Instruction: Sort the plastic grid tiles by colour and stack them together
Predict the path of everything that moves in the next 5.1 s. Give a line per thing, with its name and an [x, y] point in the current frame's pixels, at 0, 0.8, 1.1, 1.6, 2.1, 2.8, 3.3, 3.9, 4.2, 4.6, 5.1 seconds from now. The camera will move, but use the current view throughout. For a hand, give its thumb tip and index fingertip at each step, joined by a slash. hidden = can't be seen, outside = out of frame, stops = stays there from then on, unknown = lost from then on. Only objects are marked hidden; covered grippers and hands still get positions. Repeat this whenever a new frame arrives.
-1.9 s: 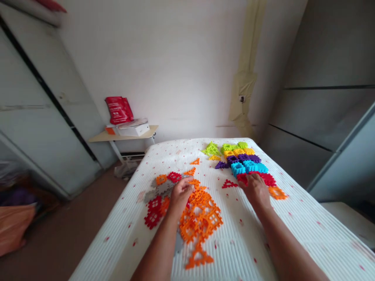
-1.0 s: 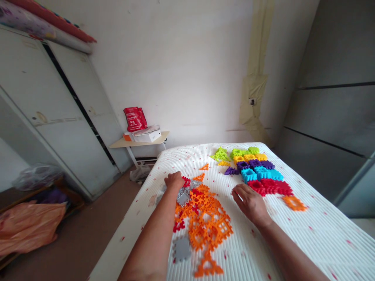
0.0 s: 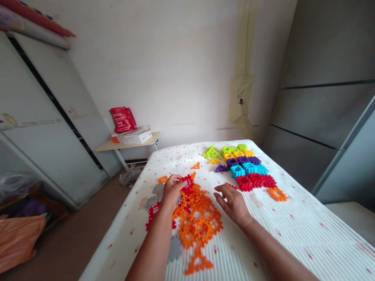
red square frame tile: [186, 180] [206, 190] [220, 183] [244, 181] [242, 180] [243, 179] [243, 179] [243, 179] [243, 179] [243, 179] hidden
red square frame tile: [186, 186] [198, 192] [198, 192] [196, 191] [197, 191] [199, 193] [204, 196] [206, 191] [204, 196] [207, 199] [240, 178]
left hand: [185, 182]/[183, 179] [204, 191]/[199, 186] [199, 189]/[195, 184] [197, 188]/[193, 183] [197, 188]/[194, 184] [196, 189]/[194, 180] [200, 189]/[203, 186] [203, 193]/[203, 187] [200, 189]/[197, 183] [203, 191]/[199, 183] [200, 188]/[195, 181]
right hand: [217, 194]/[215, 192] [208, 204]/[207, 192] [222, 190]/[223, 182] [244, 183]/[246, 181] [243, 184]/[245, 182] [219, 194]/[218, 185] [207, 205]/[205, 194] [213, 196]/[213, 187] [211, 203]/[210, 192] [210, 208]/[207, 196] [240, 181]/[242, 177]

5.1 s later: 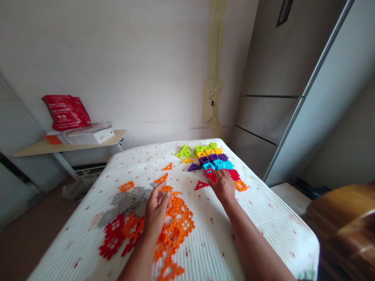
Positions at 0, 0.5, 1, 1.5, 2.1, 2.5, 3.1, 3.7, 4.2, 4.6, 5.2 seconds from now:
red square window tile: [115, 227] [115, 227] [115, 227] [115, 227] [115, 227] [115, 227] [118, 230] [122, 234] [148, 204] [181, 199] [173, 202]
red square window tile: [110, 246] [110, 246] [110, 246] [110, 246] [110, 246] [111, 243] [112, 238] [114, 241] [142, 212] [172, 207] [159, 202]
left hand: [170, 192]/[166, 184] [170, 192]/[166, 184] [170, 192]/[166, 184] [170, 193]/[166, 184] [114, 222]/[119, 218] [109, 249]/[120, 225] [112, 245]/[118, 231] [114, 247]/[118, 240] [140, 217]/[141, 215] [172, 209]/[176, 209] [161, 203]/[162, 199]
right hand: [211, 178]/[213, 174] [214, 179]/[218, 177] [214, 180]/[218, 176] [212, 179]/[218, 176] [207, 178]/[207, 177] [205, 180]/[204, 178] [203, 182]/[202, 181] [200, 183]/[199, 183] [194, 189]/[192, 191] [186, 197]/[185, 197] [183, 206]/[178, 205]

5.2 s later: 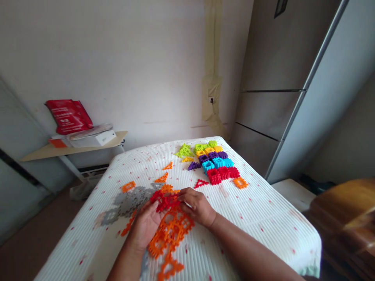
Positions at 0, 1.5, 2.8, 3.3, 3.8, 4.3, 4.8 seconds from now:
red square window tile: [170, 201] [226, 170] hidden [222, 172] [222, 172] hidden hidden
red square window tile: [158, 201] [155, 199] [161, 198] [166, 204] [173, 207] [225, 164] [224, 170]
left hand: [160, 202]/[161, 198] [157, 201]/[155, 199] [160, 201]/[159, 204] [169, 206]/[171, 202] [167, 212]/[175, 200] [165, 204]/[166, 195] [165, 204]/[166, 196]
right hand: [181, 205]/[177, 204] [227, 171]/[229, 168] [203, 178]/[202, 175] [179, 199]/[176, 200] [178, 217]/[177, 206] [226, 167]/[228, 165] [225, 172]/[228, 170]

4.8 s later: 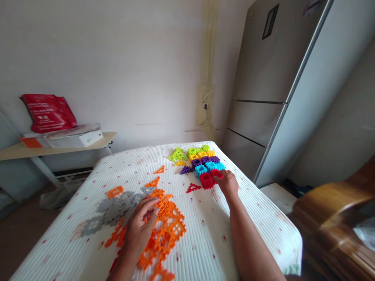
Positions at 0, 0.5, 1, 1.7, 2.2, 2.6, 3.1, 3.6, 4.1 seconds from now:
red triangle tile: hidden hidden [147, 202] [147, 205] [145, 200] [159, 204] [171, 198] [190, 189] [190, 189]
left hand: [156, 210]/[157, 202] [156, 210]/[158, 202] [107, 214]/[111, 210] [145, 211]/[149, 203] [144, 207]/[149, 200] [150, 211]/[155, 210] stops
right hand: [217, 177]/[220, 174] [216, 176]/[219, 174] [216, 170]/[217, 167] [194, 184]/[191, 184] [180, 198]/[176, 197] [174, 206]/[168, 199] [179, 199]/[175, 196] [199, 189]/[195, 189] [198, 189]/[195, 188]

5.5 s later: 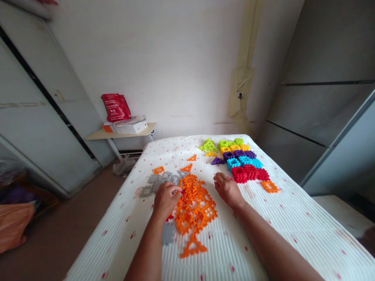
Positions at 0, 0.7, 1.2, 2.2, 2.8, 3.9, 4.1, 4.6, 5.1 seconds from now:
red triangle tile: [180, 194] [181, 193] [181, 191] [193, 190] [203, 187] [223, 177] stops
left hand: [177, 193]/[181, 191] [180, 194]/[183, 193] [178, 193]/[181, 191] [193, 191]/[192, 190] [195, 192]/[195, 191] [191, 191]/[192, 190] [189, 189]/[190, 188] [163, 181]/[161, 179] [165, 208]/[166, 211]
right hand: [217, 182]/[213, 182] [215, 184]/[212, 186] [214, 185]/[211, 187] [198, 197]/[194, 190] [204, 192]/[200, 184] [229, 179]/[225, 178] [229, 179]/[225, 179] [228, 180]/[223, 178] [221, 178]/[217, 174]

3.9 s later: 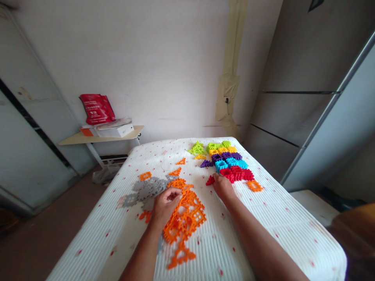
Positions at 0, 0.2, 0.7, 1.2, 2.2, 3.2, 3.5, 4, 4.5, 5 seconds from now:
red triangle tile: [153, 228] [153, 228] [153, 228] [153, 228] [161, 212] [159, 195] [166, 196] [180, 203] [211, 179] [211, 180]
left hand: [179, 196]/[180, 195] [177, 194]/[178, 193] [149, 187]/[148, 186] [151, 216]/[153, 219] [156, 207]/[162, 191] [159, 201]/[161, 204] [165, 195]/[166, 203] [178, 200]/[178, 209] [175, 199]/[177, 199] [174, 198]/[176, 199]
right hand: [218, 181]/[214, 181] [217, 181]/[213, 181] [216, 182]/[212, 180] [210, 181]/[205, 177] [204, 185]/[201, 183] [204, 185]/[200, 185] [195, 193]/[190, 190] [185, 204]/[180, 197] [214, 179]/[212, 178] [218, 181]/[214, 179]

